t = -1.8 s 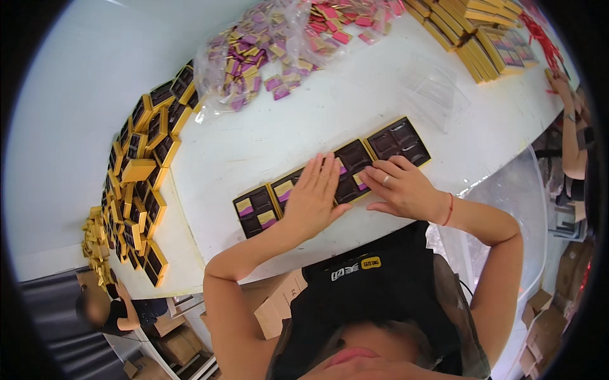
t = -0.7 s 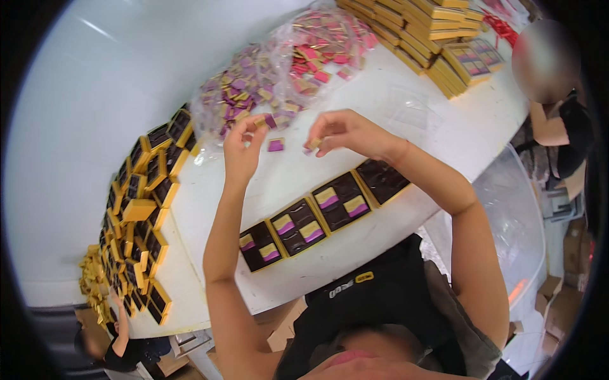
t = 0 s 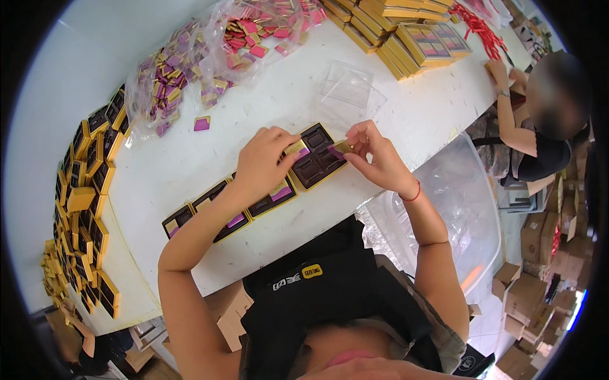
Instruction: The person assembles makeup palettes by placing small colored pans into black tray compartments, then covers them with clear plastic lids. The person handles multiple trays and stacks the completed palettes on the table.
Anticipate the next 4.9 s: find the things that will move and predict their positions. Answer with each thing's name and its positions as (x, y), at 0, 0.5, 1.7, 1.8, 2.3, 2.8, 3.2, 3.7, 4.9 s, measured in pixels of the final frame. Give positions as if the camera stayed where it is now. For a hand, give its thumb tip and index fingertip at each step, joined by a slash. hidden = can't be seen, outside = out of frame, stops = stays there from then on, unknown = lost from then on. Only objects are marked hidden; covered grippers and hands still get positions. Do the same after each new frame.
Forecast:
purple and gold square pan: (340, 149) (330, 164) stops
pink and gold square pan: hidden hidden (211, 112) (206, 129) (179, 239) (186, 244) (191, 242) (186, 244) (181, 246)
pink and gold square pan: hidden hidden (256, 88) (251, 101) (181, 219) (179, 223) (178, 212) (182, 221) (182, 219)
left hand: (301, 161)/(295, 137) (313, 191)/(304, 147) (224, 120)/(222, 104) (219, 137)/(216, 118) (177, 241)/(170, 226) (198, 256)/(183, 239) (201, 251)/(191, 238) (204, 252)/(192, 241) (234, 48)/(237, 46)
right hand: (350, 156)/(349, 153) (340, 167)/(332, 160) (252, 84)/(252, 79) (248, 101)/(246, 94) (188, 226)/(177, 217) (200, 228)/(179, 217) (184, 209)/(177, 206) (190, 216)/(184, 213) (261, 53)/(258, 44)

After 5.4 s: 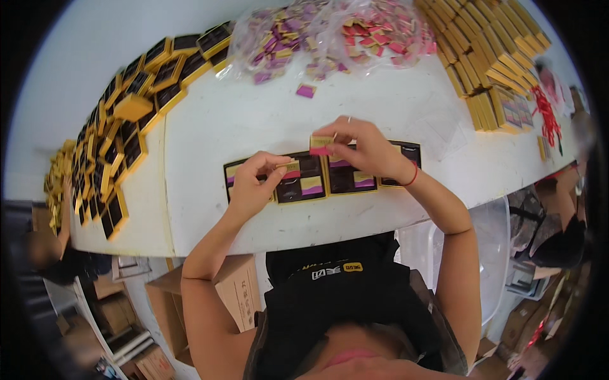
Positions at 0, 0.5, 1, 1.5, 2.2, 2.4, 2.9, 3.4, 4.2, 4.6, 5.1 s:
pink and gold square pan: (289, 169) (292, 190) stops
pink and gold square pan: (321, 145) (308, 167) stops
pink and gold square pan: hidden hidden hidden hidden (353, 122) (343, 170) (344, 184) stops
pink and gold square pan: hidden hidden hidden hidden (379, 114) (364, 138) (355, 151) (355, 164) (335, 175) (338, 172) (342, 167)
left hand: (281, 169)/(285, 160) (290, 192)/(286, 183) (294, 203)/(291, 182) (365, 55)/(359, 45) (353, 112)/(359, 109) (345, 166)/(348, 161) (339, 203)/(346, 178) (328, 203)/(343, 185) (344, 202)/(338, 190) (386, 57)/(377, 50) (376, 57)/(377, 48)
right hand: (331, 148)/(319, 136) (319, 166)/(308, 162) (317, 175)/(314, 169) (371, 44)/(376, 41) (394, 122)/(391, 115) (378, 145)/(379, 135) (361, 156)/(357, 139) (363, 162)/(363, 156) (356, 179)/(348, 170) (361, 170)/(355, 157) (388, 57)/(387, 54)

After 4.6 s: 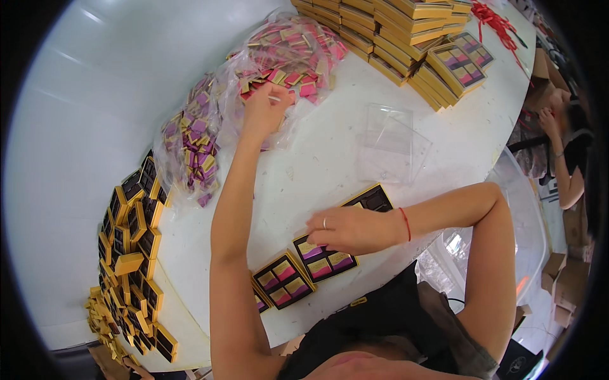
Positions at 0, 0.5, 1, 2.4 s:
pink and gold square pan: (319, 237) (320, 231) hidden (331, 220)
pink and gold square pan: hidden (280, 98) (357, 227) (363, 231)
pink and gold square pan: hidden (294, 89) (363, 173) (374, 197)
left hand: (296, 100)/(284, 95) (289, 103)/(284, 92) (352, 228)/(359, 215) (349, 267)/(329, 225)
right hand: (329, 246)/(315, 241) (301, 92)/(298, 89) (370, 176)/(366, 163) (392, 168)/(394, 123)

